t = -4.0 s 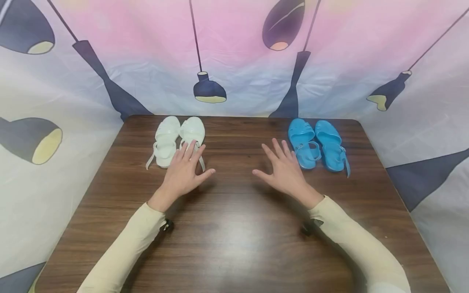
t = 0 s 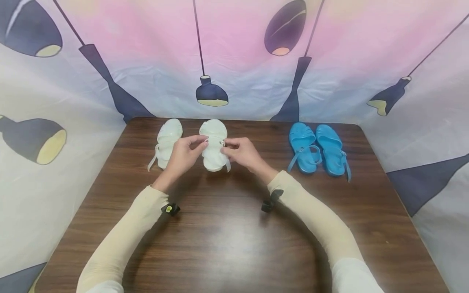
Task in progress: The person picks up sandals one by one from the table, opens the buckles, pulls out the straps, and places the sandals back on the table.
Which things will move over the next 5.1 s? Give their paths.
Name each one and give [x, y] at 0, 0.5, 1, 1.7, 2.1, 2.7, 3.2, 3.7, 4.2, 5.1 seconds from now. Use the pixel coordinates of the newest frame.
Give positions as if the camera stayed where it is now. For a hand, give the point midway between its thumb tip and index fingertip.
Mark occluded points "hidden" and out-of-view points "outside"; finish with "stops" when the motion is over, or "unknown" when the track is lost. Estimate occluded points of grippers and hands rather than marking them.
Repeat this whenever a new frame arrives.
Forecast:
white sandal: [214, 146] [236, 154] [248, 174] [248, 186] stops
left hand: [201, 140] [222, 149] [235, 169] [235, 185] [237, 190] [257, 185] [256, 194] [252, 198] stops
right hand: [215, 146] [237, 156] [250, 174] [251, 192] [251, 195] [256, 192] [255, 201] stops

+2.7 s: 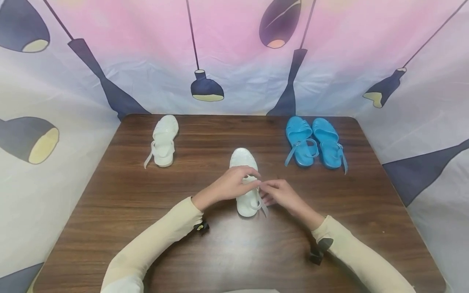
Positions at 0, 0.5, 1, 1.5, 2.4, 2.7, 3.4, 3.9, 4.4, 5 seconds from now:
left hand: [254, 180] [253, 189] [249, 194] stops
right hand: [253, 188] [252, 196] stops

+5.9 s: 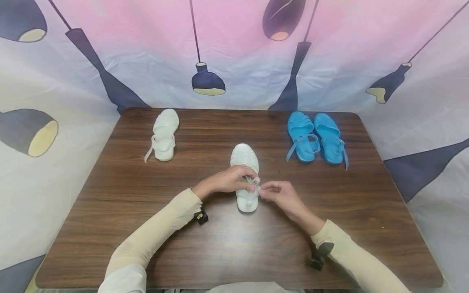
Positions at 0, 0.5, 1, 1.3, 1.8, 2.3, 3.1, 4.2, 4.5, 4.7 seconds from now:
left hand: [251, 187] [252, 189] [251, 187] [251, 188] [253, 187] [250, 187] [251, 187] [252, 187] [253, 181] [250, 174]
right hand: [254, 192] [253, 191] [253, 193] [253, 190] [254, 191] [252, 187] [252, 181] [265, 197] [257, 187] [252, 183]

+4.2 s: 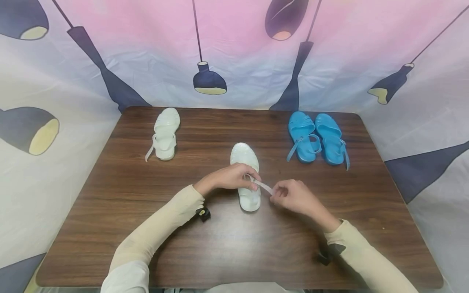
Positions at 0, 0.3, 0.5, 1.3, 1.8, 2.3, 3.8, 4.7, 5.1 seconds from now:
left hand: [253, 187] [254, 181] [252, 174] [248, 183] [246, 179] [246, 180] [244, 180] [249, 178] [250, 182]
right hand: [266, 197] [258, 187] [253, 183] [248, 185] stops

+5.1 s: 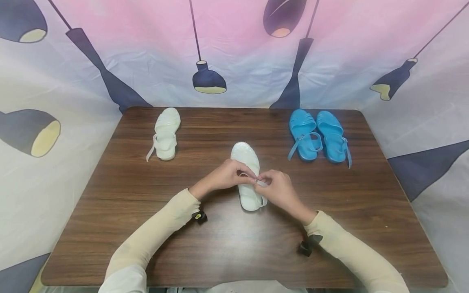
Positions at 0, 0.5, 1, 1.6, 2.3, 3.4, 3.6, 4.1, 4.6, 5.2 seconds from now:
left hand: [250, 182] [241, 177] [248, 178] [241, 181] [247, 185] [249, 186] [248, 185] [241, 183] [245, 185] [238, 181]

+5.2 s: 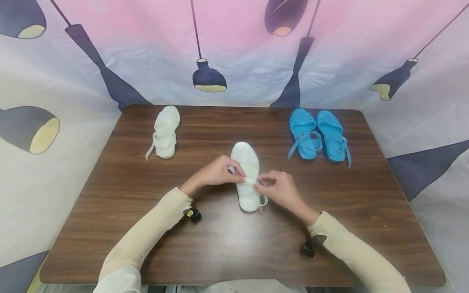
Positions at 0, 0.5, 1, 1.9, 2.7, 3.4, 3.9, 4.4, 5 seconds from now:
white sandal: [248, 177] [248, 177] [248, 179] [247, 178] [247, 180] [240, 166] [229, 149] [212, 135] [196, 131]
left hand: [238, 180] [239, 170] [253, 171] [225, 175] [235, 191] [227, 178] [213, 160] [174, 130] [146, 131]
right hand: [250, 184] [249, 184] [261, 177] [249, 186] [248, 187] [244, 174] [232, 157] [216, 140] [198, 132]

